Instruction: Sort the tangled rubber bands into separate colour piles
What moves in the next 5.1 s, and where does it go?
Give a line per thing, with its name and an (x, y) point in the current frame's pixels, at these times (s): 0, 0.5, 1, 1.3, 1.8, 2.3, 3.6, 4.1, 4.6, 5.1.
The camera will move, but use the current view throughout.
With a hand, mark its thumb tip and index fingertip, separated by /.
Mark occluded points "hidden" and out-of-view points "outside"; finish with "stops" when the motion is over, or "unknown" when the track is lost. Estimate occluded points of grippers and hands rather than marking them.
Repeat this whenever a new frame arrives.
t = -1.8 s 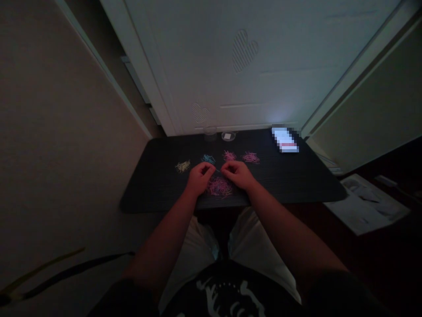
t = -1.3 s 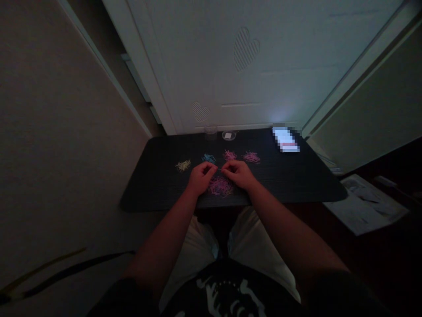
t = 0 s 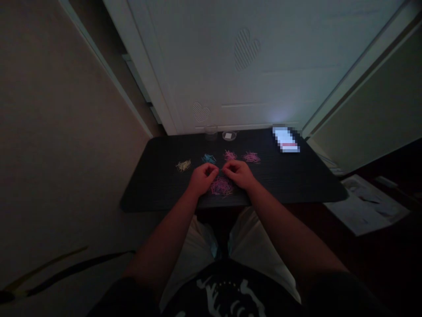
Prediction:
blue rubber band: hidden hidden hidden (217, 169) (215, 168) (217, 170) (212, 159) (209, 159) hidden hidden
left hand: (218, 171)/(217, 171) (217, 170)/(218, 172) (217, 171)/(216, 173) (214, 169)/(213, 173) (211, 167)/(211, 171) (216, 172)/(215, 174) (209, 159)/(209, 160) (206, 158)/(207, 160) (223, 174)/(225, 170) (221, 172)/(223, 171)

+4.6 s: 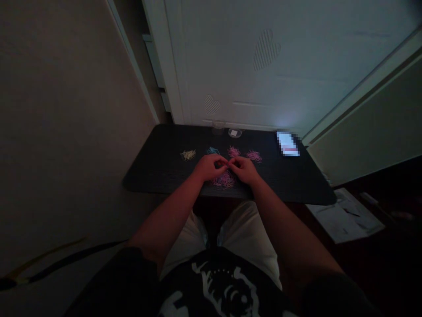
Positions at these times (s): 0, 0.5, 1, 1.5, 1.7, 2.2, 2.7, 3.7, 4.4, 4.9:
left hand: (226, 168)/(228, 164) (225, 165)/(226, 164) (225, 164)/(226, 163) (225, 164)/(226, 163) (225, 164)/(225, 163) (225, 164)/(225, 164) (226, 163)/(224, 164) (223, 163)/(222, 165) (225, 165)/(223, 166) (221, 160)/(218, 163)

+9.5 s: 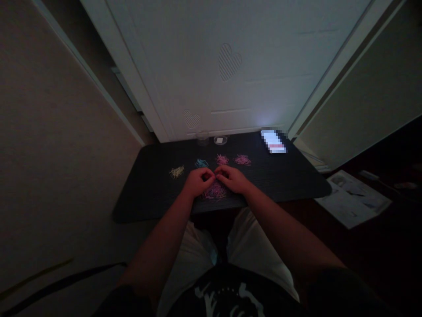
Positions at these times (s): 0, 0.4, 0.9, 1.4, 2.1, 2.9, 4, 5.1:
small tangle of rubber bands: (216, 175) (216, 175) (217, 175) (223, 169) (225, 168) (225, 175) (214, 172) (213, 171)
yellow rubber band: hidden (215, 176) (215, 176) (207, 171) (173, 168) (174, 170) hidden hidden
left hand: (214, 179)/(214, 179) (213, 178)/(213, 179) (214, 179)/(214, 179) (205, 173)/(205, 174) (171, 171)/(171, 171) (167, 171)/(169, 168) (212, 174)/(213, 174) (211, 174)/(213, 173)
right hand: (217, 178)/(215, 176) (220, 176)/(219, 177) (219, 178)/(217, 178) (223, 170)/(225, 173) (226, 170)/(225, 173) (229, 178)/(224, 176) (214, 173)/(215, 175) (214, 176)/(215, 173)

